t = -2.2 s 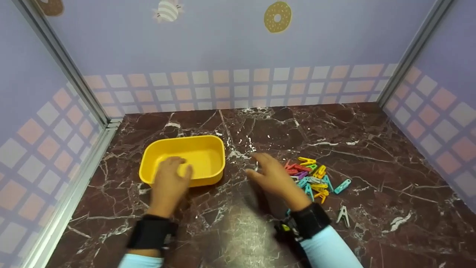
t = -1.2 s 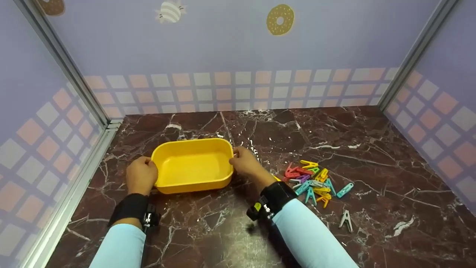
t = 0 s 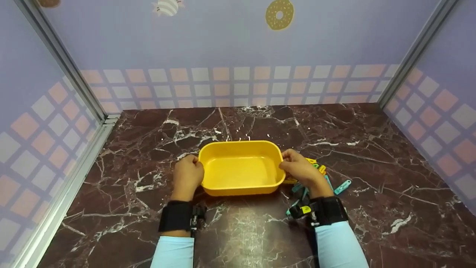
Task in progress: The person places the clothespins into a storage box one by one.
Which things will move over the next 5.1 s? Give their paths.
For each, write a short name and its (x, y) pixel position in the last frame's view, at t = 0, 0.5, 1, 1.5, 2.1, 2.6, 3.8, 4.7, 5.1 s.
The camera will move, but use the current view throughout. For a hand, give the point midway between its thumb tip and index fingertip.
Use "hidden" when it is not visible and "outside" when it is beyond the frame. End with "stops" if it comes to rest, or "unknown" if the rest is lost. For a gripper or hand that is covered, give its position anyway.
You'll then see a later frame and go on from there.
yellow plastic storage box: (242, 167) (252, 170) (256, 171) (254, 172) (247, 185) (246, 185) (246, 180) (252, 186) (254, 185)
left hand: (197, 159) (208, 162) (211, 163) (209, 161) (205, 161) (205, 158) (201, 162) (214, 156) (214, 154)
right hand: (277, 160) (287, 162) (292, 163) (291, 162) (277, 160) (274, 162) (275, 166) stops

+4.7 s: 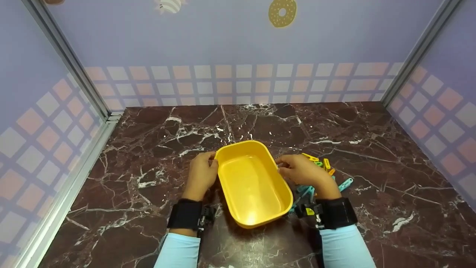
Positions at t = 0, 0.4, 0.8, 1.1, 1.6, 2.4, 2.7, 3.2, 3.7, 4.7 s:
red clothespin: hidden hidden hidden hidden hidden (292, 164) (291, 164) (292, 163) (288, 155) (288, 158)
left hand: (215, 153) (216, 151) (218, 153) (223, 153) (222, 156) (221, 159) (222, 159) (221, 158) (222, 159) (220, 165)
right hand: (272, 163) (274, 165) (276, 165) (279, 166) (279, 170) (294, 163) (291, 167) (289, 165) (282, 152) (282, 154)

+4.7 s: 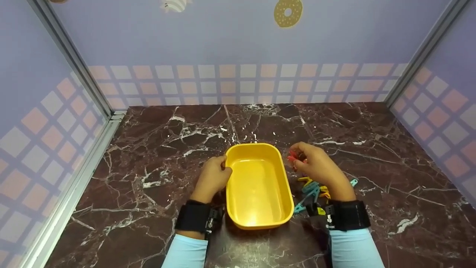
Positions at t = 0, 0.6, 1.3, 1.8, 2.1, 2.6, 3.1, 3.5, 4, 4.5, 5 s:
yellow plastic storage box: (258, 185) (258, 186) (267, 192) (271, 197) stops
red clothespin: (293, 159) (286, 160) (286, 161) (274, 169) (267, 178) (265, 183) stops
left hand: (226, 165) (227, 159) (235, 160) (239, 163) stops
right hand: (287, 155) (281, 158) (279, 158) (270, 166) (263, 175) (261, 182) (261, 181) (261, 178) (266, 166) (287, 157) (284, 168)

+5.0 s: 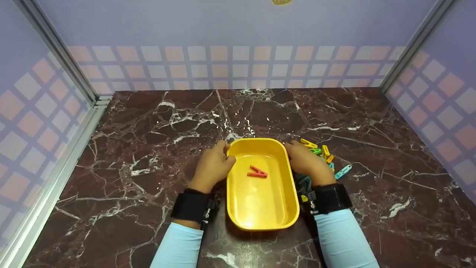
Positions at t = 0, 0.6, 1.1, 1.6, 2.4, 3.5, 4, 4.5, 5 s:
light red clothespin: hidden hidden (289, 151) (293, 148) (259, 167) (262, 167) (264, 166) (267, 169) (267, 169)
right hand: (278, 154) (280, 152) (280, 151) (289, 145) (253, 164) (257, 165) (257, 165) (260, 156) (288, 145)

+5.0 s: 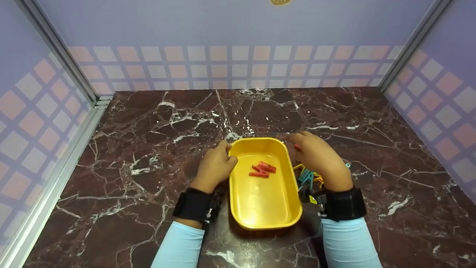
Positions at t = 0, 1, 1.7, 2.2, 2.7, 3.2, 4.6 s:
right hand: (287, 143) (285, 156) (283, 153) (283, 152) (292, 146) (287, 144) (252, 169)

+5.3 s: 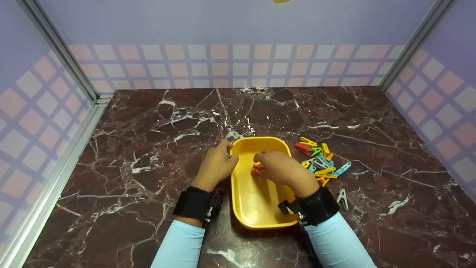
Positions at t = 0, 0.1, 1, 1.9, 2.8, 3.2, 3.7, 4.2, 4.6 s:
yellow clothespin: (301, 168) (301, 168) (301, 168) hidden hidden (295, 152) (293, 148) (273, 159) (264, 177)
right hand: (253, 166) (253, 163) (293, 148) (287, 157) (285, 153) (290, 150) (287, 147) (267, 159) (261, 175)

